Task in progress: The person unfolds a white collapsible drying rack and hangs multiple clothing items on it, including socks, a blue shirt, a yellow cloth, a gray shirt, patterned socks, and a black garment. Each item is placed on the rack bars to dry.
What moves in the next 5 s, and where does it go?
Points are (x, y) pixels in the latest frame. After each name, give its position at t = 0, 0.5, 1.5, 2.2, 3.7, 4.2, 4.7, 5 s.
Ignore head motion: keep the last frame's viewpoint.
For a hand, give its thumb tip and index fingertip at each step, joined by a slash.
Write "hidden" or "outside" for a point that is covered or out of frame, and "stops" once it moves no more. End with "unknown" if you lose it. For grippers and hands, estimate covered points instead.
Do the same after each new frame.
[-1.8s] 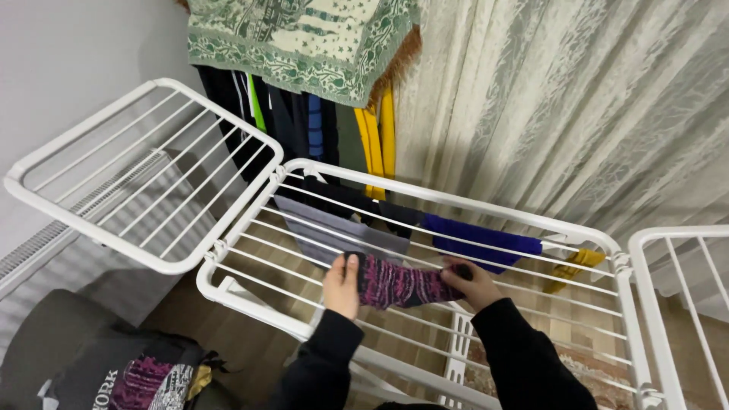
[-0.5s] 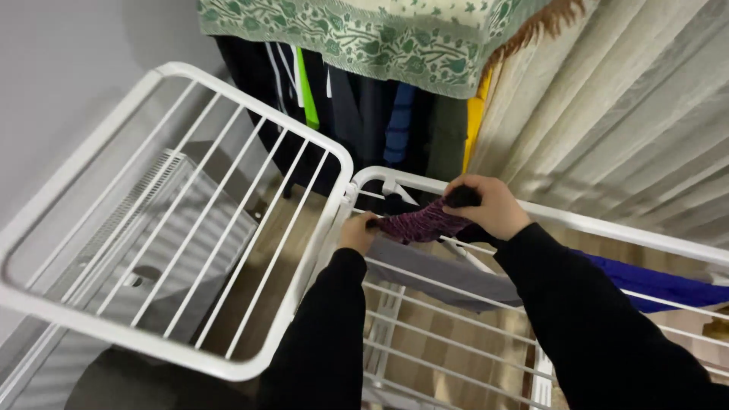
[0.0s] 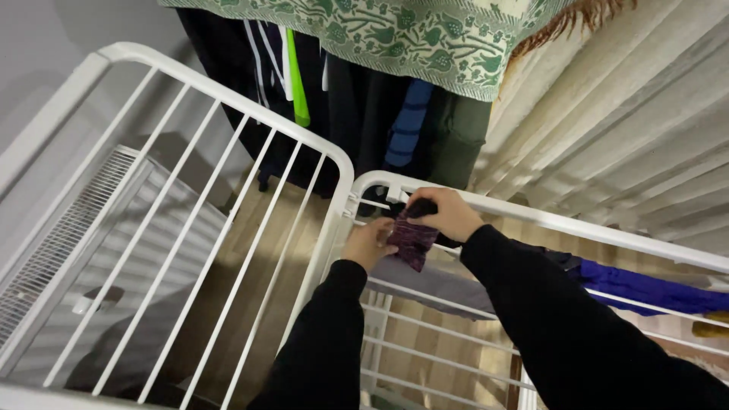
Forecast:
purple patterned sock: (412, 237) (403, 224) (398, 240) (375, 225) stops
purple patterned sock: outside outside outside outside outside (467, 304) (508, 217) (466, 228)
left hand: (396, 250)/(392, 223) (379, 234)/(377, 230) (383, 235)/(382, 236) (391, 338)/(386, 320) outside (459, 349)/(439, 319) (451, 237)/(447, 223) (421, 240)/(424, 239)
right hand: (407, 224)/(406, 206) (397, 214)/(396, 197) (406, 245)/(400, 235) (422, 325)/(415, 308) outside (496, 270)/(500, 244) (561, 195)/(564, 182) (499, 219)/(502, 203)

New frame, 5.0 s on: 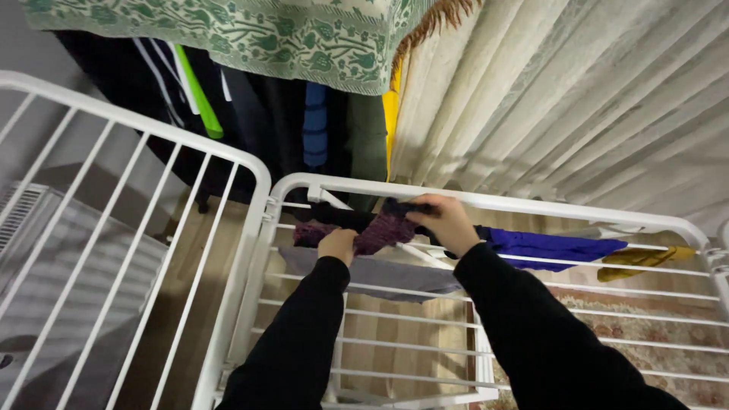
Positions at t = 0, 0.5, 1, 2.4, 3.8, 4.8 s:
purple patterned sock: (385, 229) (367, 236) (373, 231) (376, 237) (320, 231) (320, 231)
left hand: (353, 245)/(356, 243) (343, 248)/(336, 250) (368, 247)/(371, 234) (375, 233)/(370, 225) outside outside
right hand: (405, 218)/(407, 203) (372, 220)/(369, 208) (385, 210)/(384, 190) (397, 231)/(395, 222) outside outside

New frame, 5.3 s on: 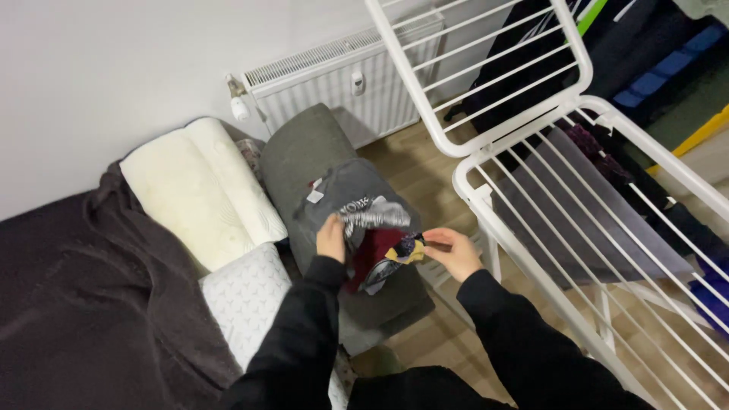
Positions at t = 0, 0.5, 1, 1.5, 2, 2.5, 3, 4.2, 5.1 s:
dark gray printed T-shirt: (355, 205) (478, 231) outside outside outside outside outside outside outside
left hand: (341, 220)/(337, 213) (435, 132)/(472, 133) outside outside outside outside outside (600, 113)/(622, 91) (562, 126)/(549, 106)
right hand: (423, 251)/(425, 234) (474, 223)/(473, 219) outside outside outside outside outside outside outside

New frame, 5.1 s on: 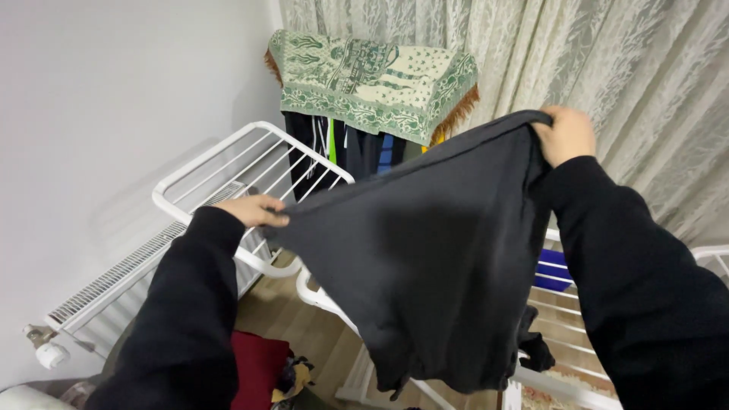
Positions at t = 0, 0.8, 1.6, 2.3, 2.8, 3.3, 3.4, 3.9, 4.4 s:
dark gray printed T-shirt: (433, 256) (442, 267) (616, 204) (579, 166) (571, 172) (553, 228) (539, 249) (530, 264) (557, 252)
left hand: (285, 226)/(281, 217) (446, 173)/(449, 141) (495, 298)/(503, 281) (510, 169)/(512, 170) (514, 159)/(511, 157) (492, 258)/(503, 237) (480, 274)/(489, 263) (477, 275)/(467, 276) (478, 249)/(475, 242)
right hand: (536, 122)/(535, 116) (463, 178)/(453, 175) outside (689, 118)/(687, 112) (680, 129)/(679, 124) (597, 201)/(597, 188) (581, 222)/(578, 208) (567, 244)/(562, 229) (579, 227)/(578, 219)

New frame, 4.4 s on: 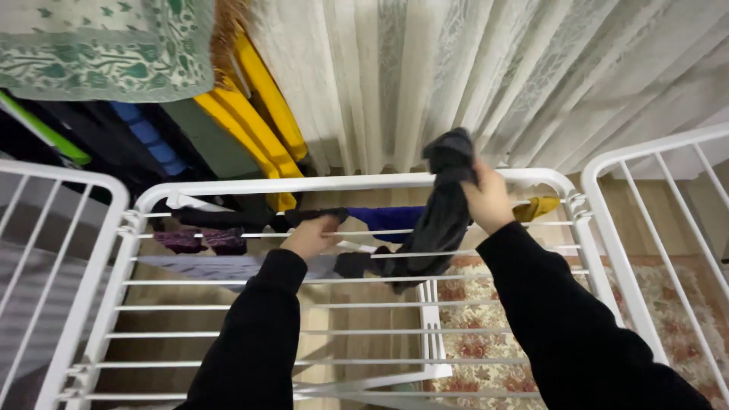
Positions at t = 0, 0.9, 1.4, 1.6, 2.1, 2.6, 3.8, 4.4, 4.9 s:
dark gray printed T-shirt: (439, 222) (396, 217) (403, 206) (396, 210) (357, 204) (363, 205) (359, 238) (363, 235) (356, 237)
left hand: (341, 239)/(338, 223) (264, 156)/(271, 139) (225, 171)/(237, 165) (218, 169)/(238, 156) (153, 134)/(166, 104) (56, 107)/(60, 104) (112, 188)/(133, 164) (83, 169)/(104, 158) (92, 160)/(106, 152)
right hand: (460, 176)/(457, 161) (503, 154)/(495, 135) (574, 137)/(561, 121) (550, 159)/(545, 153) (568, 138)/(545, 123) (675, 112)/(628, 99) (720, 157)/(679, 175) (698, 187)/(696, 179) (679, 240)/(654, 231)

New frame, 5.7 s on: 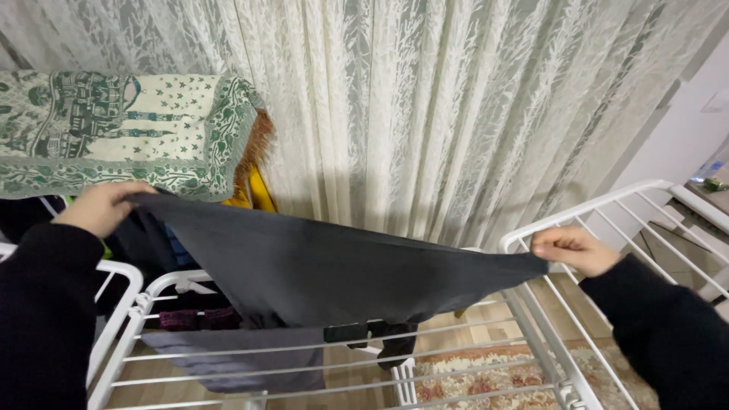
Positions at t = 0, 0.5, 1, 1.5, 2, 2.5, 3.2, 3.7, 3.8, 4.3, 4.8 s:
dark gray printed T-shirt: (336, 271) (343, 251) (345, 254) (375, 281) (358, 313) (354, 279) (357, 323) (361, 345) (361, 343) (356, 325) (365, 312)
left hand: (130, 206)/(158, 196) (163, 207)/(163, 195) (167, 211)/(167, 210) (187, 285)/(193, 268) (201, 314)/(193, 314) (270, 283)/(283, 270) (295, 321)/(294, 322) (283, 329)/(273, 337) (279, 330)/(268, 339) (274, 319)/(270, 322) (272, 291)/(259, 296)
right hand: (537, 252)/(542, 263) (539, 194)/(548, 190) (541, 189)/(547, 185) (566, 226)/(563, 218) (524, 290)/(521, 287) (433, 280)/(415, 263) (426, 322)/(429, 320) (426, 316)/(434, 305) (425, 315)/(436, 302) (434, 313)/(439, 311) (460, 283)/(465, 288)

